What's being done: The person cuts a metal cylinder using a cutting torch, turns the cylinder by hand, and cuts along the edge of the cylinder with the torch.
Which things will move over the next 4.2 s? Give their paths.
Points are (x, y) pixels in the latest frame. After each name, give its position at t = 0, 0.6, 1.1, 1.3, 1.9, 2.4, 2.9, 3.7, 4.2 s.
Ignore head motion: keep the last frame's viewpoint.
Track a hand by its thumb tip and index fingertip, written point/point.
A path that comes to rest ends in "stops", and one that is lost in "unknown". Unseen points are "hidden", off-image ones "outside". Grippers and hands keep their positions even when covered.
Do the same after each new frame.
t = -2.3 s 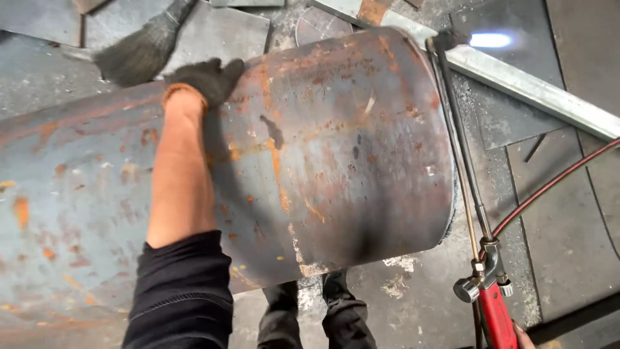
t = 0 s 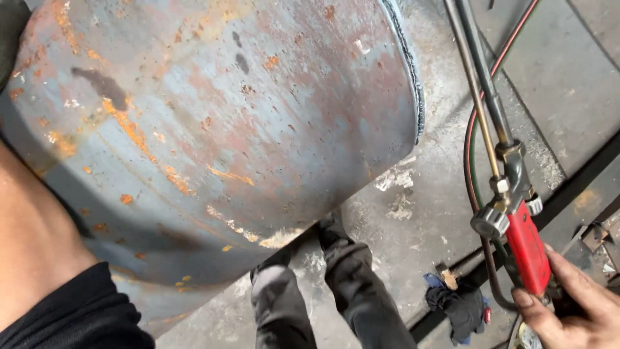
large rusty steel cylinder with a round hole: (199, 131) (180, 165) (178, 219) (182, 233) (195, 248) (219, 271) (238, 314) (237, 331) (248, 322)
cutting torch with red handle: (508, 179) (503, 226) (480, 268) (486, 272) (492, 309) (506, 307) (548, 337) outside outside
left hand: (51, 33)/(39, 47) (59, 111)/(47, 116) (161, 219)/(131, 218) (193, 253)/(162, 253) (261, 328)/(228, 331) outside outside outside outside
right hand: (515, 288)/(547, 246) (518, 336)/(544, 297) outside/(532, 334) outside/(535, 340) outside outside outside outside outside

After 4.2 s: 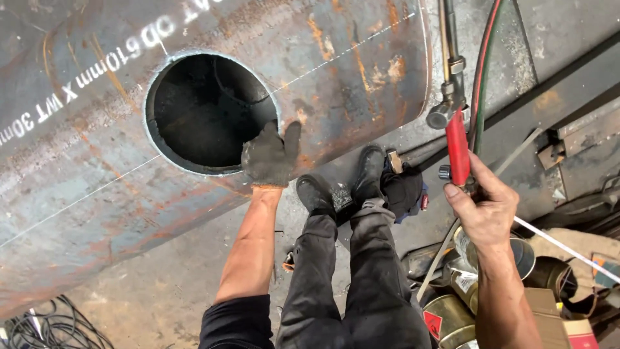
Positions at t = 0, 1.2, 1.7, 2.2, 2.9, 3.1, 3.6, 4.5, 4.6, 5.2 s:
large rusty steel cylinder with a round hole: (179, 126) (207, 137) (206, 44) stops
cutting torch with red handle: (452, 97) (469, 130) (472, 167) (480, 197) (466, 213) (443, 197) (435, 150) (395, 61) (397, 60) (398, 51)
left hand: (299, 126)/(279, 139) (296, 127)/(275, 122) (412, 281)/(402, 262) (435, 300)/(423, 281) (457, 282)/(452, 258) (456, 264)/(445, 233) (449, 222)/(441, 186) (417, 81)/(398, 28) (416, 75)/(396, 27) (410, 51)/(398, 17)
right hand: (449, 187)/(469, 152) (468, 210)/(484, 179) (495, 244)/(504, 210) (510, 275)/(516, 240) (499, 285)/(507, 252) (476, 273)/(482, 238) (465, 245)/(471, 204) (427, 165)/(439, 121) (428, 163)/(441, 117) (424, 151)/(441, 106)

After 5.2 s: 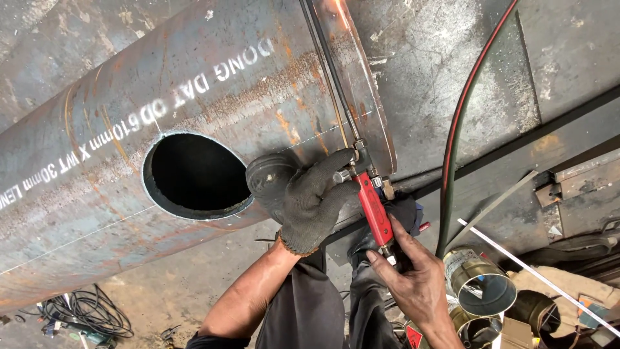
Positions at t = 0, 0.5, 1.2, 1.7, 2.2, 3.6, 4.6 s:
left hand: (356, 187)/(348, 155) (352, 181)/(348, 152) (351, 179)/(346, 152) (350, 177)/(345, 150) stops

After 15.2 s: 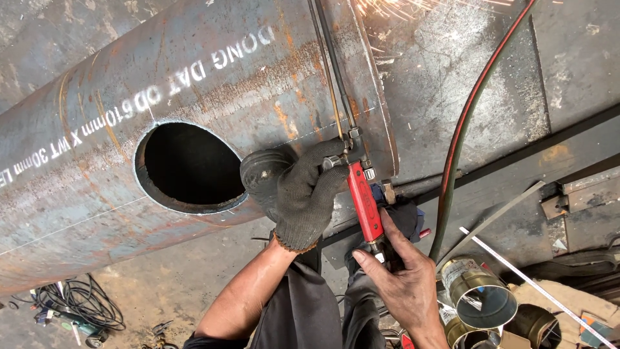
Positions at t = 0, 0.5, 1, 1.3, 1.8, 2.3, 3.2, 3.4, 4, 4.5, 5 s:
left hand: (340, 170)/(340, 148) (342, 171)/(341, 149) (344, 173)/(340, 150) (345, 173)/(341, 149) (345, 172)/(344, 149) (348, 174)/(343, 150) (349, 177)/(344, 152) (349, 178)/(345, 153) (351, 181)/(345, 155) (353, 183)/(346, 156) (353, 187)/(345, 160)

